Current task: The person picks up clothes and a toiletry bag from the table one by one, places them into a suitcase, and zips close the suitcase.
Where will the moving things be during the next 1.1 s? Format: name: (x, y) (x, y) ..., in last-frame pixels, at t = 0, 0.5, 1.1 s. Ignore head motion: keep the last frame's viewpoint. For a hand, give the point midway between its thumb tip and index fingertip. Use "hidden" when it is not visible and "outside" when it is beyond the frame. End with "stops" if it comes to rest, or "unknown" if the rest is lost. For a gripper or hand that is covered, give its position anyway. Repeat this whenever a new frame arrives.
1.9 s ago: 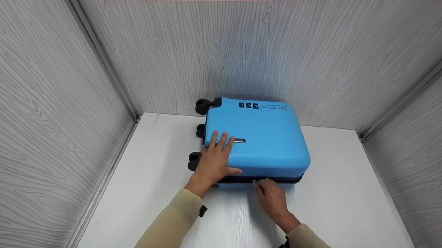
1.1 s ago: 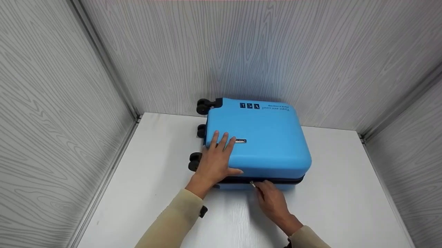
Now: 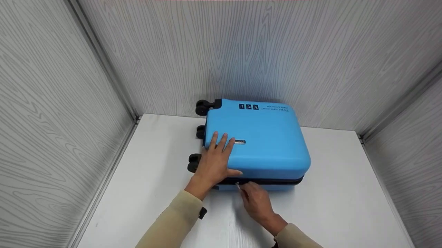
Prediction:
right hand: (236, 186) (228, 187) (262, 170)

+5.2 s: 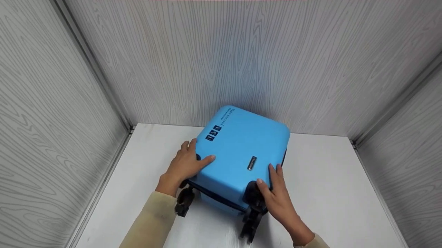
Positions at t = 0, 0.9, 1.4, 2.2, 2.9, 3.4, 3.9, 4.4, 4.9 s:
left hand: (202, 143) (212, 152) (224, 159) unknown
right hand: (262, 166) (275, 151) (277, 145) (280, 147) (285, 165) (285, 168) (287, 173) (289, 181) (289, 192)

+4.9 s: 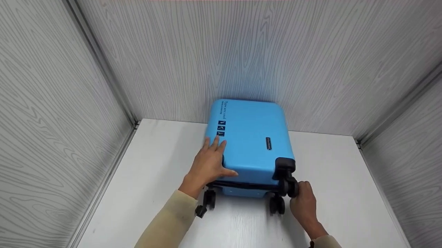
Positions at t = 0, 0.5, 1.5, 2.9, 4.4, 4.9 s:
right hand: (293, 189) (289, 189) (285, 190) (272, 192) (257, 190) (256, 191)

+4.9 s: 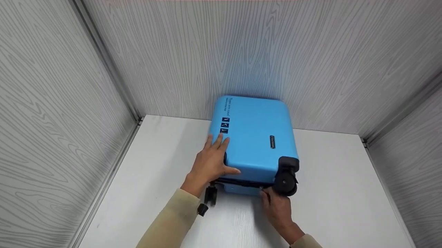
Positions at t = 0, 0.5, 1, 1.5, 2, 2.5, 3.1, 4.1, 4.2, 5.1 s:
left hand: (231, 151) (231, 151) (232, 151) (232, 151) (231, 151) (232, 151) (229, 150) (248, 182) (247, 183) (235, 187)
right hand: (259, 189) (255, 188) (244, 186) (238, 187) (240, 187) (258, 167) (270, 154) stops

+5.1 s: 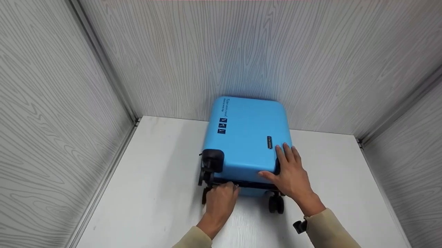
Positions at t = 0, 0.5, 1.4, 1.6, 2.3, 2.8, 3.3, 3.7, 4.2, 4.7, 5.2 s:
left hand: (233, 187) (233, 185) (225, 185) (223, 184) (215, 185) (204, 176) (195, 177) (192, 174) (192, 167) (192, 161) (194, 155)

